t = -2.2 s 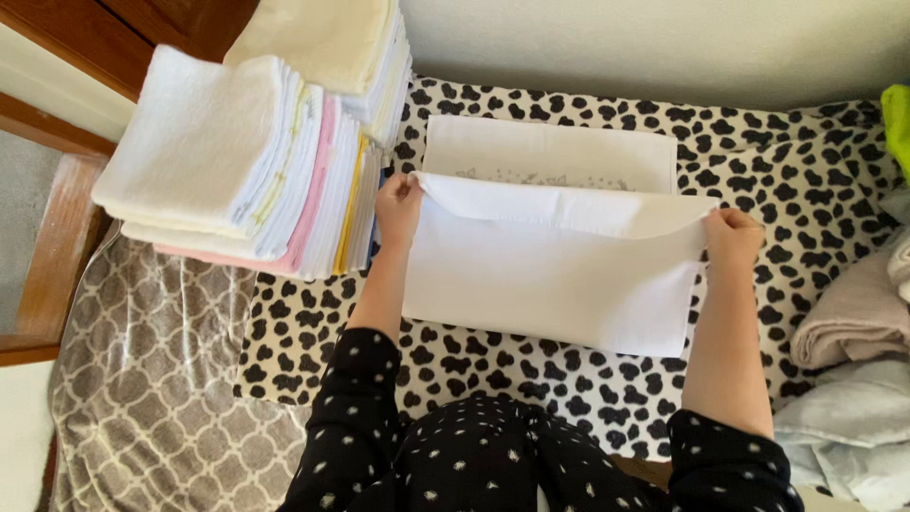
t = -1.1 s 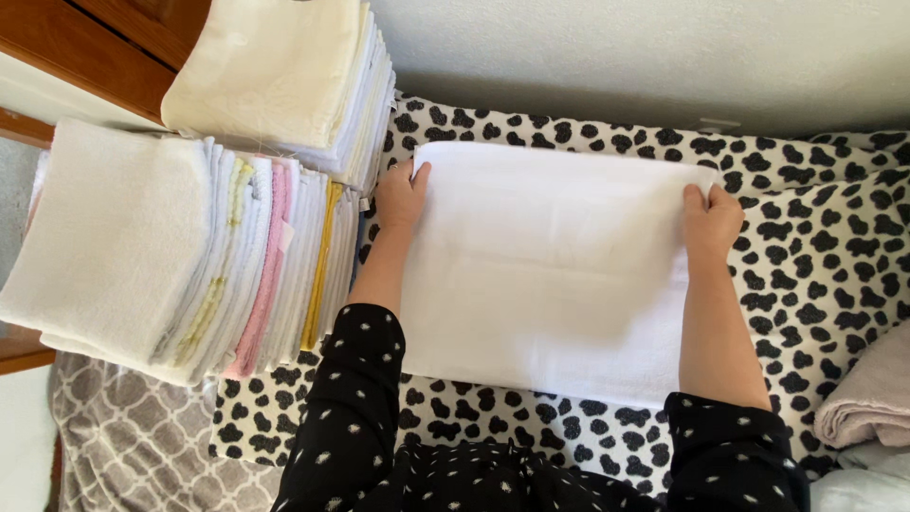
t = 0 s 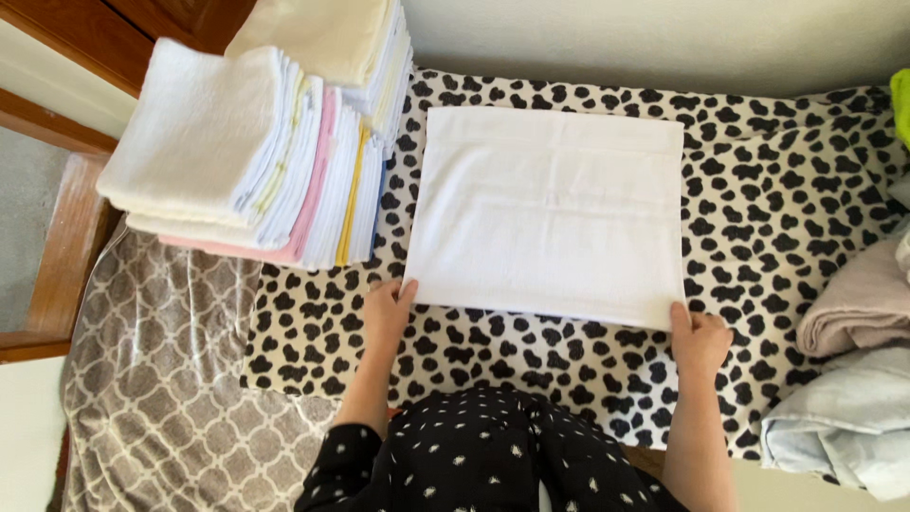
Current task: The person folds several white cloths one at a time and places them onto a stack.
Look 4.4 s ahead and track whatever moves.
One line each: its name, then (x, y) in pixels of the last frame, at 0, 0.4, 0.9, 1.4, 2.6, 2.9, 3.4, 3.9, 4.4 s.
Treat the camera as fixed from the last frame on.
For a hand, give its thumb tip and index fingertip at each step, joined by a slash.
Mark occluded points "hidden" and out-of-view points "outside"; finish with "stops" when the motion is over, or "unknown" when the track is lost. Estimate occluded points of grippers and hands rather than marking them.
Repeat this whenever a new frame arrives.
left hand: (414, 284)/(404, 302) (418, 286)/(398, 298) (526, 267)/(521, 231) (473, 215)/(452, 185) (489, 150)/(472, 116) (475, 143)/(453, 117) (469, 224)/(446, 195) (454, 277)/(433, 249) (498, 289)/(490, 255)
right hand: (675, 307)/(683, 322) (674, 307)/(687, 324) (495, 270)/(508, 230) (591, 219)/(627, 190) (545, 153)/(570, 121) (620, 145)/(662, 127) (615, 239)/(663, 229) (619, 296)/(671, 286) (549, 282)/(589, 256)

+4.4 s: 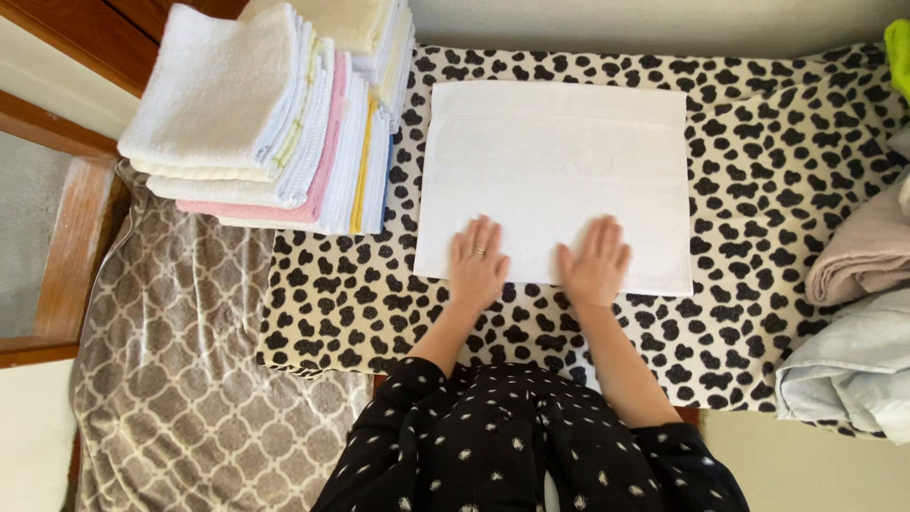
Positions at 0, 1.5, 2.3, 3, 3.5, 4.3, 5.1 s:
white cloth with grey floral motif: (555, 183) (555, 183) (555, 183) (556, 186) (563, 243) (552, 223) (553, 217)
left hand: (507, 258)/(498, 225) (484, 122)/(456, 93) (457, 226)/(431, 201) (434, 262)/(422, 251) (399, 281)/(405, 265) (434, 188)/(432, 175) (512, 237)/(509, 202)
right hand: (558, 248)/(597, 219) (526, 123)/(554, 96) (623, 229)/(673, 212) (674, 271)/(695, 271) (774, 294)/(783, 292) (684, 193)/(682, 181) (491, 227)/(498, 195)

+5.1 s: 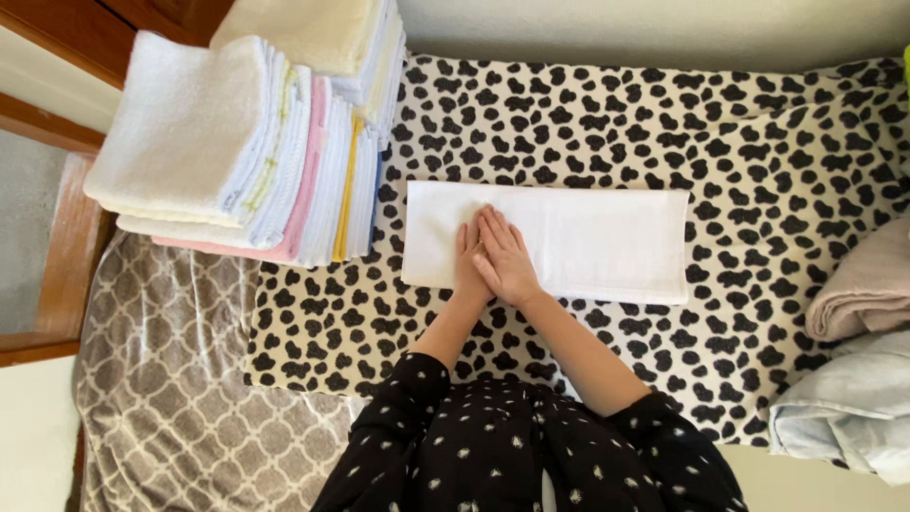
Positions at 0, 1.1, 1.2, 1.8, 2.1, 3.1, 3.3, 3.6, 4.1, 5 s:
left hand: (504, 257)/(501, 220) (507, 228)/(489, 200) (589, 250)/(578, 212) (529, 229)/(516, 191) (462, 211)/(438, 180) (444, 253)/(417, 224) (443, 254)/(417, 224) (437, 260)/(412, 233) (490, 309)/(483, 299) (527, 274)/(514, 286)
right hand: (481, 248)/(489, 213) (624, 221)/(665, 195) (622, 221)/(663, 196) (623, 223)/(663, 196) (623, 221)/(661, 196) (544, 223)/(573, 187) (604, 228)/(642, 197) (630, 255)/(670, 228) (549, 207)/(559, 183) (518, 188)/(543, 180)

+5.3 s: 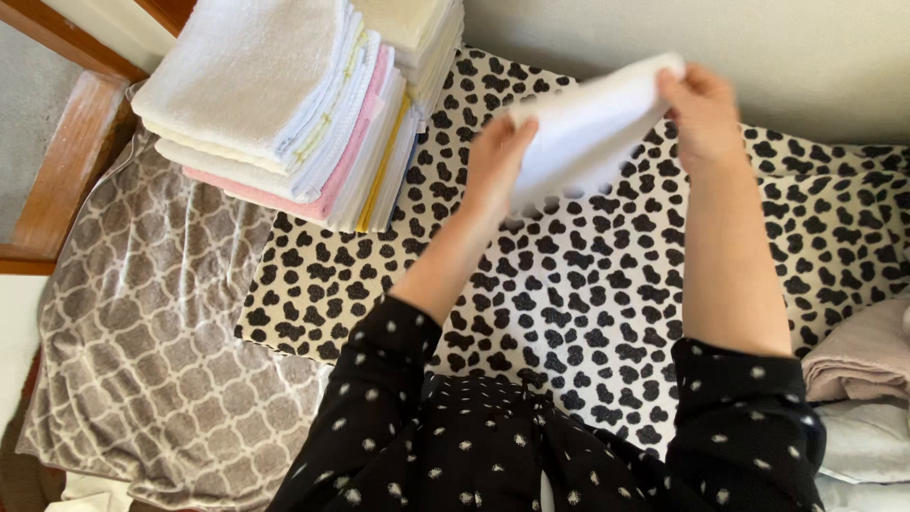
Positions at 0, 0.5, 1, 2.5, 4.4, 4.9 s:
white cloth with grey floral motif: (586, 131) (554, 203) (548, 223) (549, 222) (229, 46) (257, 61)
left hand: (534, 128)/(530, 112) (505, 255)/(500, 255) (494, 264)/(490, 267) (543, 205)/(529, 171) (133, 5)/(135, 24) (164, 52)/(171, 65)
right hand: (654, 79)/(653, 62) (588, 266)/(597, 260) (582, 267)/(595, 263) (521, 250)/(536, 216) (285, 34)/(296, 33) (317, 72)/(350, 8)

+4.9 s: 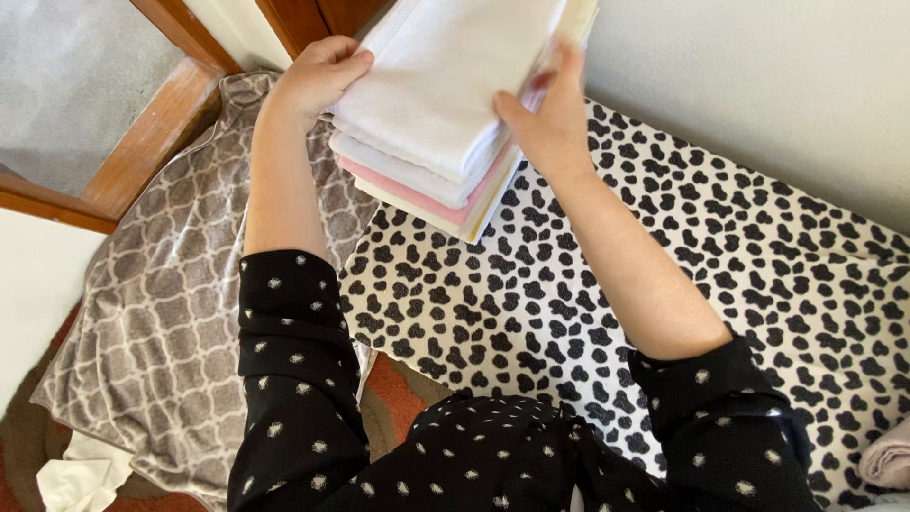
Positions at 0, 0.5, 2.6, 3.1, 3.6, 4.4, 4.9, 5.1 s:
white cloth with grey floral motif: hidden hidden hidden hidden hidden (668, 349) (660, 337) (648, 302)
left hand: (373, 59)/(372, 69) (464, 29)/(451, 20) (533, 307)/(524, 289) (535, 306)/(529, 291) (560, 311)/(554, 301) (590, 320)/(577, 311) (632, 327)/(646, 307) (614, 291)/(653, 260)
right hand: (500, 96)/(543, 48) (413, 112)/(444, 48) unknown

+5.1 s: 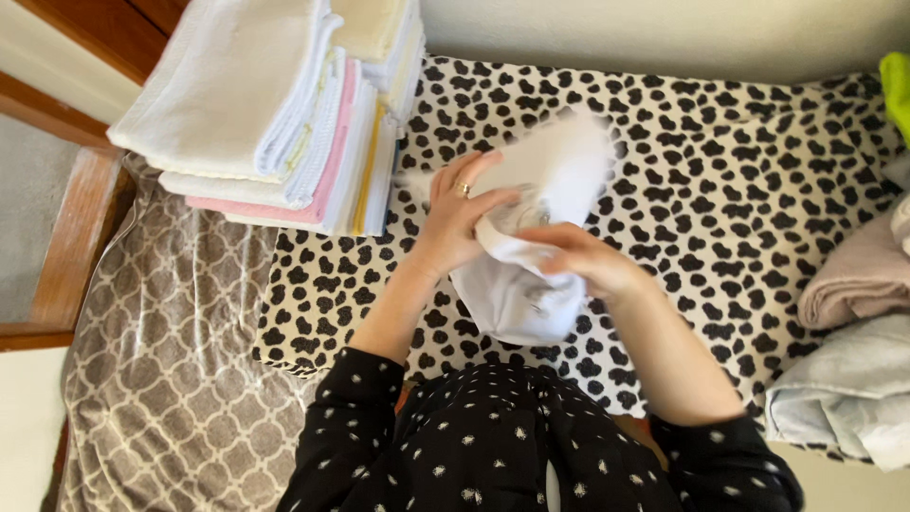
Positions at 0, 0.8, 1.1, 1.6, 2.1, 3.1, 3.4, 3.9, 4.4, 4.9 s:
white cloth with grey floral motif: (533, 228) (544, 190) (534, 215) (553, 219) (553, 230) (553, 228) stops
left hand: (499, 229)/(514, 187) (434, 99)/(414, 76) (443, 245)/(415, 239) (425, 278)/(414, 276) (419, 300)/(412, 288) (507, 235)/(498, 205) (529, 203)/(524, 170) (489, 132)/(469, 105) (479, 194)/(459, 166) (441, 276)/(420, 244)
right hand: (539, 272)/(510, 238) (716, 103)/(755, 70) (608, 265)/(646, 274) (701, 294)/(710, 297) (670, 320)/(686, 304) (586, 213)/(610, 184) (536, 195)/(544, 161) (601, 132)/(634, 110) (614, 204)/(662, 195) (638, 291)/(679, 280)

